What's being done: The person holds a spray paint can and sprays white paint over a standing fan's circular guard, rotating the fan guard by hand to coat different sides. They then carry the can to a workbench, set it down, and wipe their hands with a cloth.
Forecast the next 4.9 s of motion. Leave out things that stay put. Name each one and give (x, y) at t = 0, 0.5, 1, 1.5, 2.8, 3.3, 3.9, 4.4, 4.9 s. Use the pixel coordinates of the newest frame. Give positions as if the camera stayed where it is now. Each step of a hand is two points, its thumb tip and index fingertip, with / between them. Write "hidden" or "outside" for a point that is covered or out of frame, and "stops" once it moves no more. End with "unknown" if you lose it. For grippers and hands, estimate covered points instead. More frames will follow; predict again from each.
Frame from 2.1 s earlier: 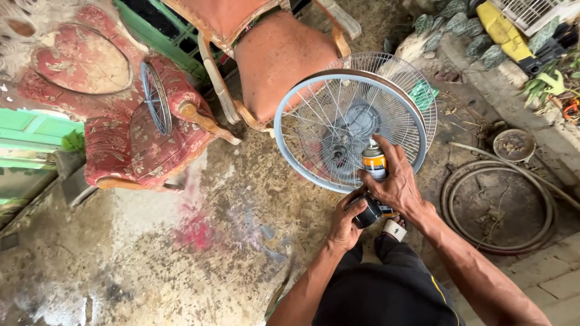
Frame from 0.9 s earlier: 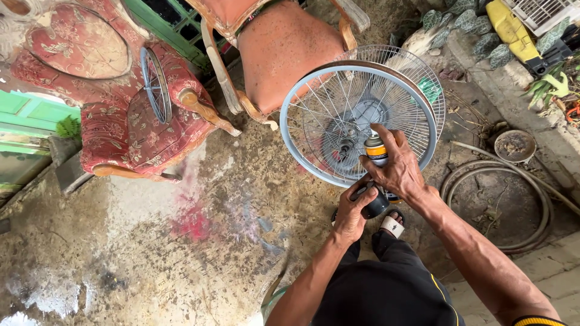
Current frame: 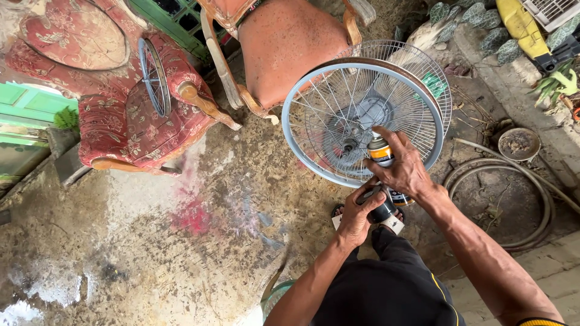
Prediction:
spray paint can with orange and white label: (382, 158) (386, 155) (388, 152) (389, 150) (428, 161) (402, 146) (433, 165) (487, 134) (488, 102)
black spray can cap: (376, 206) (379, 208) (382, 211) (375, 213) (380, 210) (371, 203) (360, 211) (366, 205) (379, 197)
left hand: (383, 196)/(383, 178) (387, 201)/(386, 182) (391, 207)/(389, 186) (385, 208)/(383, 188) (390, 205)/(385, 196) (370, 191)/(367, 187) (362, 201)/(358, 194) (366, 193)/(363, 188) (374, 188)/(370, 183)
right hand: (364, 162)/(372, 127) (369, 158)/(380, 124) (372, 156)/(380, 121) (376, 158)/(375, 125) (410, 170)/(417, 133) (385, 157)/(391, 119) (414, 174)/(420, 138) (461, 131)/(490, 91) (461, 114)/(470, 72)

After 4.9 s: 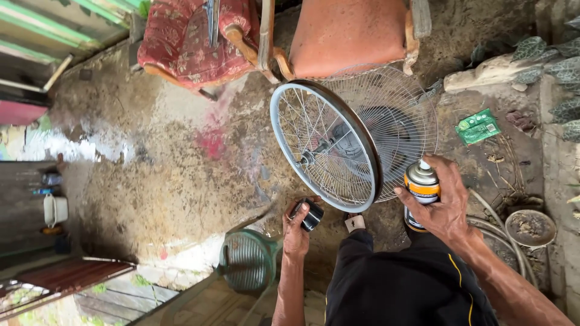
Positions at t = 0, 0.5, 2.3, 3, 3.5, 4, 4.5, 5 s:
spray paint can with orange and white label: (421, 193) (389, 208) (281, 198) (293, 186) (285, 184) (292, 178) (271, 165) (223, 176)
black spray can cap: (307, 215) (289, 221) hidden (160, 79) (185, 72) (185, 70) (193, 79) (261, 147)
left hand: (305, 206)/(310, 199) (285, 211)/(292, 205) (41, 109)/(88, 130) (142, 87)/(196, 78) (170, 76)/(218, 79) (173, 75)/(216, 80) (184, 85)/(218, 92) (259, 148)/(278, 149)
right hand: (396, 190)/(424, 158) (368, 208)/(391, 178) (287, 182)/(300, 190) (296, 171)/(305, 187) (285, 171)/(298, 186) (304, 179)/(306, 208) (279, 157)/(290, 184) (222, 162)/(252, 174)

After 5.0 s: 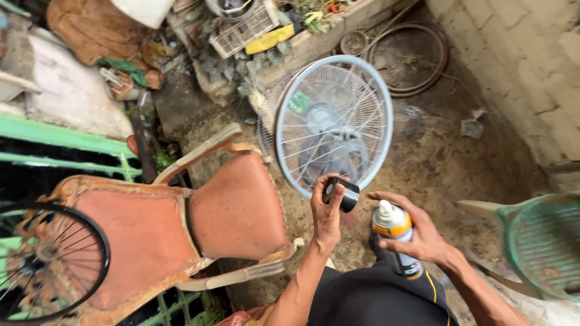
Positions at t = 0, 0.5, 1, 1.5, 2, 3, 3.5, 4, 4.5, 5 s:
spray paint can with orange and white label: (398, 237) (415, 226) (454, 213) (495, 181) (493, 175) (492, 184) (490, 188) (482, 185) (479, 177) (470, 167)
black spray can cap: (341, 194) (381, 185) (424, 174) (460, 146) (461, 141) (464, 147) (465, 148) (458, 146) (451, 142) (436, 134)
large grey-painted spoked bicycle wheel: (333, 129) (333, 129) (333, 129) (334, 129) (333, 131) (327, 122) (316, 113) (319, 113) (322, 113) (320, 119)
left hand: (340, 187)/(339, 179) (398, 194)/(377, 168) (373, 179)/(359, 166) (348, 153)/(345, 137) (346, 153)/(343, 140) (307, 116)/(310, 112) (292, 115)/(293, 111) (295, 119)/(295, 114) (299, 125)/(292, 109) (302, 131)/(297, 129)
right hand: (380, 245)/(378, 195) (405, 217)/(397, 179) (443, 203)/(448, 168) (480, 172)/(482, 139) (480, 166)/(482, 134) (480, 170)/(486, 142) (479, 172)/(489, 145) (470, 171)/(480, 142) (465, 167)/(472, 136) (450, 163)/(454, 126)

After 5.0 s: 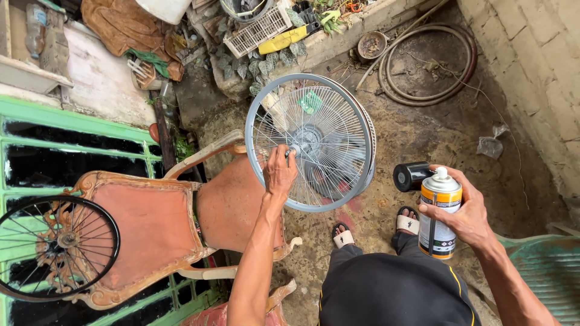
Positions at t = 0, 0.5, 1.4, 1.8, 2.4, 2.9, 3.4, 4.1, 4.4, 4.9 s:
spray paint can with orange and white label: (440, 215) (444, 223) (450, 238) (446, 240) (440, 229) (387, 205) (365, 175) (340, 148) (332, 152) (334, 149)
black spray can cap: (412, 177) (420, 183) (434, 195) (426, 197) (418, 187) (349, 174) (278, 209) (279, 226) (280, 228) (278, 222)
large grey-painted spoked bicycle wheel: (309, 143) (296, 140) (290, 134) (293, 133) (293, 134) (287, 134) stops
left hand: (292, 152)/(288, 150) (271, 134)/(268, 131) (266, 124)/(265, 120) (268, 125)/(266, 121) (268, 122)/(258, 112) (360, 184)/(342, 157) (277, 209)/(272, 197) (274, 226)/(265, 223) (276, 227)/(265, 224) (275, 222)/(265, 219)
right hand: (421, 209)/(432, 169) (426, 215)/(439, 178) (436, 225)/(459, 193) (429, 228)/(451, 194) (421, 221)/(439, 182) (368, 214)/(366, 165) (349, 182)/(365, 141) (326, 145)/(336, 116) (315, 148)/(323, 123) (319, 149)/(325, 120)

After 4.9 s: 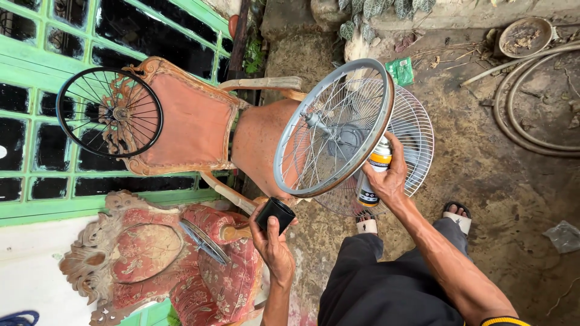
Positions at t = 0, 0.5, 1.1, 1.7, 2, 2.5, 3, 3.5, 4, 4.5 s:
spray paint can with orange and white label: (374, 170) (372, 175) (357, 182) (347, 183) (344, 186) (345, 187) (350, 183) (364, 183) (374, 206) (363, 232)
black spray can cap: (275, 217) (272, 216) (260, 199) (249, 193) (252, 192) (252, 195) (249, 197) (252, 196) (252, 195) (240, 205)
left hand: (270, 219)/(266, 206) (268, 218)/(265, 205) (253, 201)/(254, 188) (245, 194)/(246, 181) (248, 193)/(249, 179) (247, 196)/(250, 183) (243, 200)/(245, 186) (248, 198)/(249, 185) (247, 196)/(250, 185) (235, 205)/(241, 195)
right hand: (359, 160)/(384, 134) (360, 165)/(387, 140) (347, 170)/(380, 157) (337, 169)/(368, 162) (332, 175)/(359, 164) (332, 176)/(358, 163) (342, 167)/(370, 155) (356, 166)/(388, 157) (364, 193)/(397, 180) (358, 218)/(387, 210)

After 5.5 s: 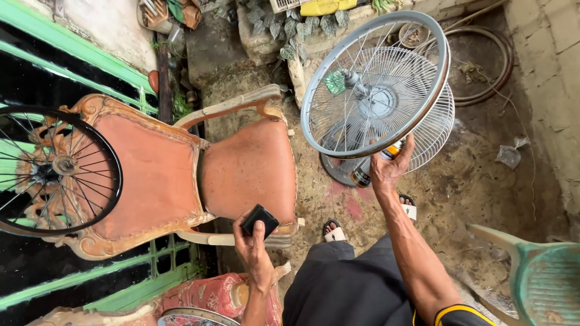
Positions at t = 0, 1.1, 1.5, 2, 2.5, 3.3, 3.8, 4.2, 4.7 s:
spray paint can with orange and white label: (378, 159) (417, 168) (460, 167) (466, 136) (418, 110) (415, 87) (420, 83) (422, 82) (425, 101)
black spray can cap: (259, 223) (284, 203) (305, 190) (305, 192) (269, 215) (257, 235) (258, 237) (257, 233) (260, 230)
left hand: (257, 223)/(252, 214) (283, 202)/(278, 195) (305, 189)/(298, 184) (304, 191)/(297, 184) (268, 214)/(268, 208) (253, 233)/(254, 227) (252, 235)/(254, 229) (252, 231)/(255, 226) (256, 227)/(258, 222)
right hand: (373, 142)/(410, 129) (405, 156)/(438, 135) (445, 156)/(482, 131) (437, 151)/(451, 121) (403, 137)/(369, 121) (385, 103)/(357, 112) (391, 108)/(362, 111) (395, 107)/(365, 109) (413, 125)/(373, 108)

